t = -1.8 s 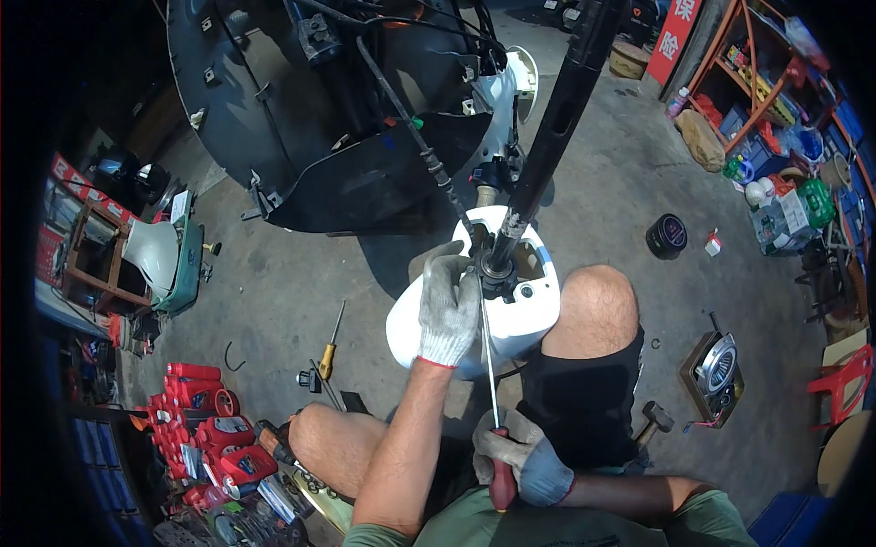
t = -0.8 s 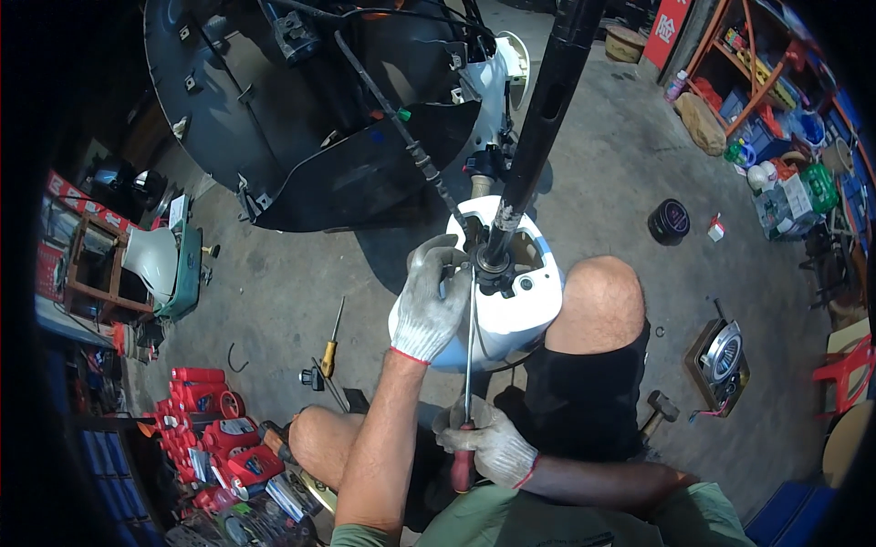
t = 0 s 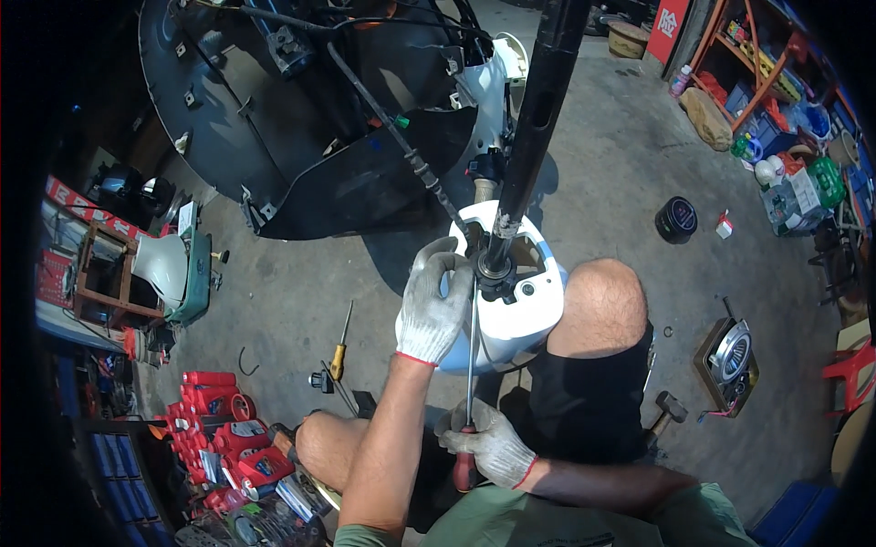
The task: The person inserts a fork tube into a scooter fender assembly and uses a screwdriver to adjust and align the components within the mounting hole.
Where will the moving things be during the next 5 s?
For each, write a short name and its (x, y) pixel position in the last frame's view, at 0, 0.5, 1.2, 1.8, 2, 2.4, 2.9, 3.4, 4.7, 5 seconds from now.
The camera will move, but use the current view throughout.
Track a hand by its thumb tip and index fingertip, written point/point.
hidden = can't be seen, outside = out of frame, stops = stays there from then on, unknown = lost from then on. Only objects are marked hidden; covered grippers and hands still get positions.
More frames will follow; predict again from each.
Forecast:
red-handled long screwdriver: (469, 397) (469, 397) (468, 423) (468, 399) (469, 398) (486, 411) (684, 333) hidden hidden hidden
left hand: (464, 268)/(459, 264) (466, 264)/(464, 265) (465, 262)/(463, 261) (463, 261)/(460, 259) (463, 262)/(460, 262) (463, 262)/(460, 260) (459, 269)/(457, 267) (465, 276)/(455, 274) (482, 285)/(468, 280) (484, 284)/(470, 279)
right hand: (444, 436)/(453, 427) (443, 435)/(452, 428) (451, 435)/(442, 428) (444, 420)/(447, 408) (444, 420)/(448, 409) (467, 437)/(469, 428) (669, 315)/(667, 305) (618, 392)/(619, 390) (488, 262)/(486, 254) (489, 254)/(486, 253)

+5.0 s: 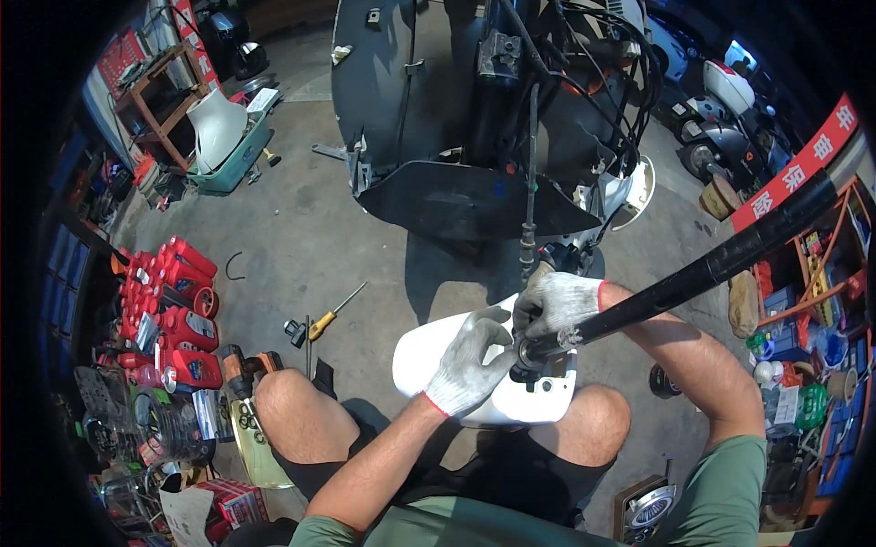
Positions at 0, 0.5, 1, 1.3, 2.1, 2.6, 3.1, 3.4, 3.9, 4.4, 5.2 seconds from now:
left hand: (510, 356)/(501, 345) (510, 359)/(501, 346) (516, 355)/(508, 332) (520, 353)/(509, 333) (516, 352)/(502, 327) (521, 350)/(508, 334) (525, 366)/(507, 337) (529, 366)/(509, 340) (518, 371)/(505, 334) (513, 369)/(505, 339) (474, 359)/(481, 346)

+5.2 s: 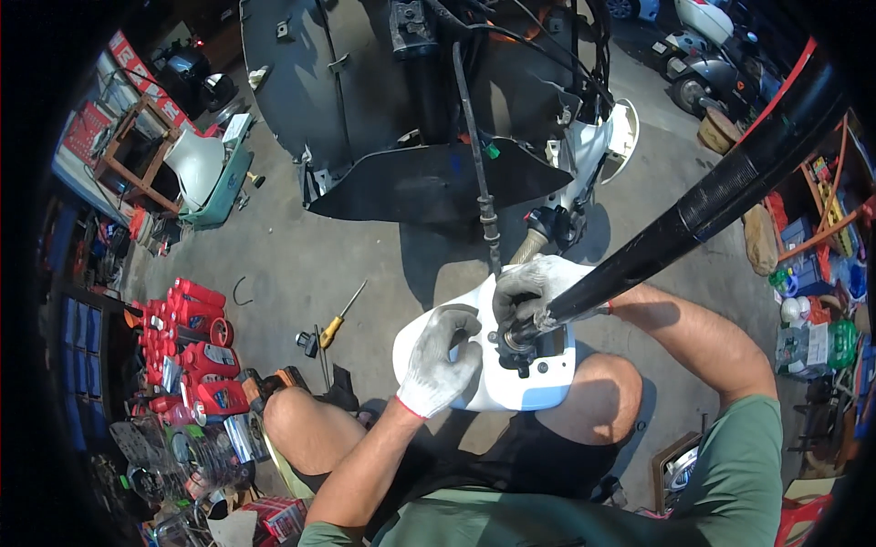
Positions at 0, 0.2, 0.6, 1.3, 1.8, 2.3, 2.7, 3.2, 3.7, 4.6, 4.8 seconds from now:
black scooter fork with white fender: (516, 339) (513, 338) (522, 337) (517, 339) (518, 341) (514, 341) (515, 344) (516, 335) (518, 330) (472, 323) (445, 319)
left hand: (467, 346)/(471, 332) (480, 348)/(481, 326) (496, 349)/(496, 324) (489, 345)/(483, 332) (491, 344)/(485, 323) (465, 338)/(465, 316) (490, 354)/(485, 321) (486, 351)/(490, 320) (479, 347)/(488, 319) (449, 323)/(451, 305) (433, 328)/(438, 312)
right hand: (518, 323)/(506, 313) (516, 318)/(505, 306) (517, 318)/(501, 299) (517, 329)/(504, 314) (523, 327)/(502, 314) (513, 328)/(497, 324) (516, 327)/(508, 319) (610, 303)/(603, 292) (579, 471)/(579, 478) (559, 469)/(561, 471) (536, 458)/(543, 456)

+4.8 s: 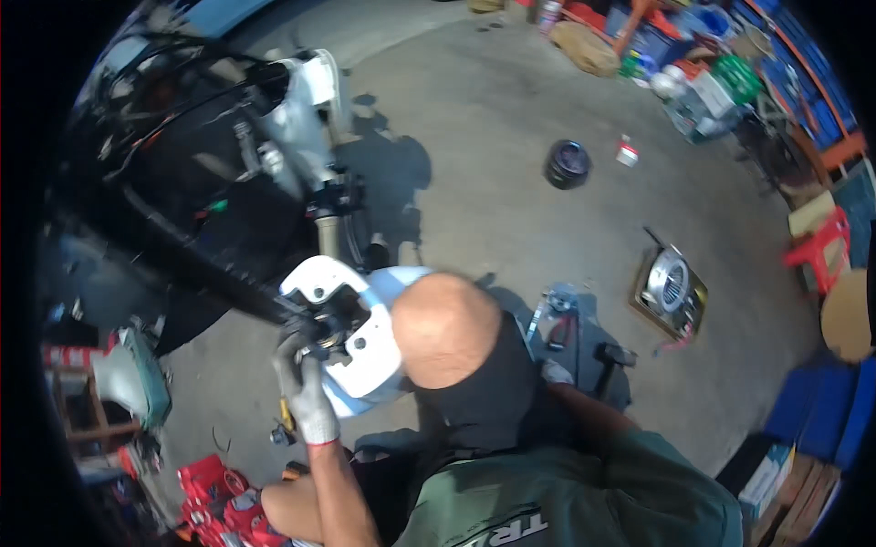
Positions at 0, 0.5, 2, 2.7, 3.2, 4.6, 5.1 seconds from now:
red-handled long screwdriver: hidden hidden (330, 279) (279, 289) (284, 267) (290, 285) (294, 276)
black scooter fork with white fender: (323, 331) (368, 303) (366, 297) (366, 299) (365, 302) (369, 300) (370, 295)
left hand: (318, 345)/(314, 329) (353, 335)/(344, 315) (370, 314)/(353, 302) (372, 319)/(350, 301) (370, 321)/(348, 305) (371, 317)/(353, 301) (375, 316)/(353, 300)
right hand: (544, 376)/(551, 369) (598, 361)/(599, 349) (332, 221)/(247, 228) (235, 231)/(194, 256) (243, 206)/(195, 221) (223, 277)/(189, 211) (164, 245)/(185, 169)

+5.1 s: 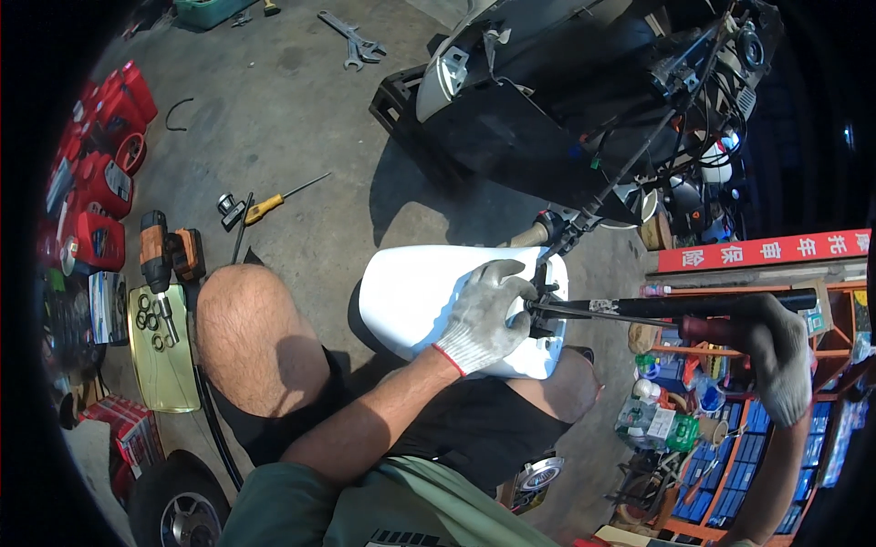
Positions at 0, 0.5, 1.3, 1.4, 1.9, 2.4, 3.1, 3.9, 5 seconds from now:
right hand: (741, 338)/(736, 306) (741, 323)/(730, 300) (739, 318)/(729, 299) (744, 316)/(735, 298) (739, 321)/(730, 291) (739, 316)/(734, 290) (741, 299)/(733, 289) (740, 303)/(729, 289) (737, 300)/(725, 300)

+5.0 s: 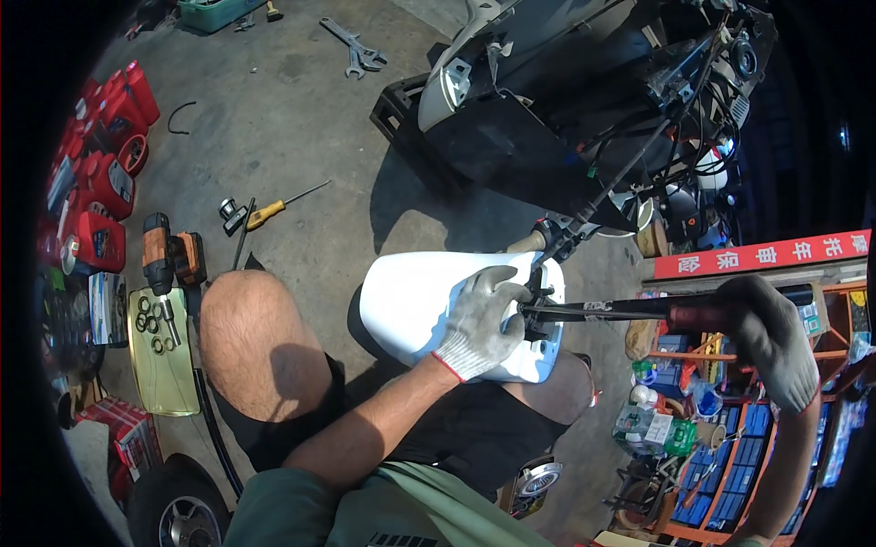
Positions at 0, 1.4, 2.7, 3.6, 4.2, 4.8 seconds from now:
red-handled long screwdriver: (650, 316) (654, 312) (664, 309) (664, 366) (658, 363) (659, 358)
left hand: (513, 318)/(520, 295) (551, 322)/(558, 280) (561, 322)/(562, 298) (550, 323)/(550, 293) stops
right hand: (734, 304)/(722, 304) (716, 324)/(717, 287) (704, 331)/(711, 296) (713, 390)/(728, 360) (710, 386)/(724, 355) (723, 376)/(727, 346)

